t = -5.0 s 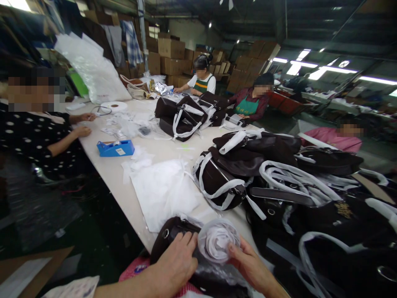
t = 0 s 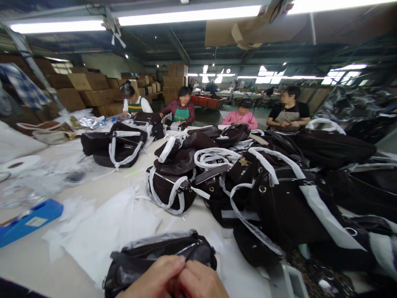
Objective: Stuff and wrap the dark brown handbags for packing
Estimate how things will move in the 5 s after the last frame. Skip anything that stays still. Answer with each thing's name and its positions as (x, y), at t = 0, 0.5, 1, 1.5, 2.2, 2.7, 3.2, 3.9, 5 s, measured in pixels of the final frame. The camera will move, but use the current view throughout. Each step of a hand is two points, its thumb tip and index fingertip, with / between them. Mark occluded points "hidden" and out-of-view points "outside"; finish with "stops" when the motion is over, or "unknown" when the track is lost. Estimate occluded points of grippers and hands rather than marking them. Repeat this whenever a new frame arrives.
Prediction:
dark brown handbag with white-wrapped handles: (160, 263) (159, 273) (159, 280) (174, 271) (162, 265) (162, 269) (167, 266) (169, 272) (166, 266)
left hand: (192, 260)/(191, 272) (193, 266)/(191, 273) (186, 240)/(185, 249) (161, 243)/(157, 251) (146, 264)/(145, 265) (184, 242)/(183, 252) (198, 291)/(190, 277) (161, 275)/(170, 273) (106, 245)/(109, 255)
right hand: (177, 286)/(176, 292) (208, 234)/(207, 246) (211, 237)/(206, 237) (221, 232)/(218, 235) (184, 248)/(182, 246) (183, 256)/(179, 252) (187, 255)/(188, 261) (190, 247)/(191, 256) unknown

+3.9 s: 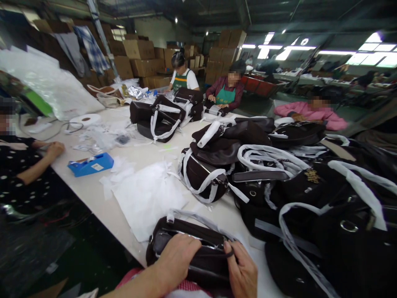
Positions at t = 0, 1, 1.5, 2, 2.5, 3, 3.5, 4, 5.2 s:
dark brown handbag with white-wrapped handles: (198, 257) (198, 252) (202, 251) (191, 244) (172, 239) (164, 240) (180, 243) (200, 238) (216, 248)
left hand: (190, 255)/(199, 257) (148, 210)/(148, 218) (181, 204)/(170, 211) (177, 200)/(187, 194) (159, 210)/(182, 202) (209, 214)/(195, 219) (238, 202)/(218, 221) (236, 196)/(212, 203) (214, 174)/(189, 187)

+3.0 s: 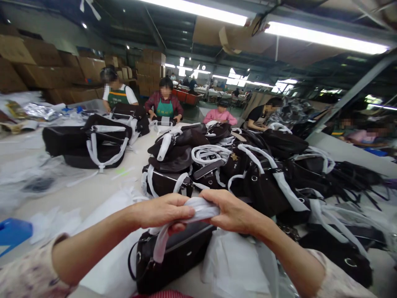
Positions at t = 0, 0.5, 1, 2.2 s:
dark brown handbag with white-wrapped handles: (175, 258) (187, 252) (200, 235) (209, 237)
left hand: (203, 212)/(192, 224) (214, 195)/(206, 215) (210, 192)/(197, 206) (191, 184)/(174, 203)
right hand: (209, 213)/(206, 208) (214, 191)/(211, 193) (247, 232)/(246, 236) (242, 262)/(235, 253)

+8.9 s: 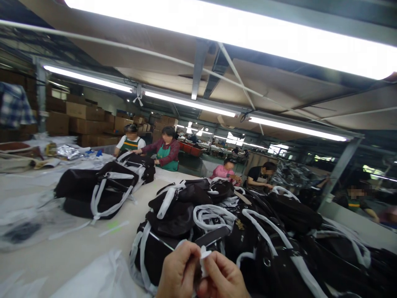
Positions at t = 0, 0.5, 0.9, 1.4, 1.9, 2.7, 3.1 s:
small white wrapping strip: (204, 260) (202, 255) (202, 241) (202, 256) (182, 254) stops
left hand: (196, 255)/(200, 267) (195, 248)/(201, 258) (201, 278)/(211, 258) (184, 264)/(202, 255) outside/(141, 273) outside outside
right hand: (205, 254)/(202, 270) (203, 243)/(205, 252) (199, 225)/(202, 238) (208, 263)/(211, 276) outside outside outside

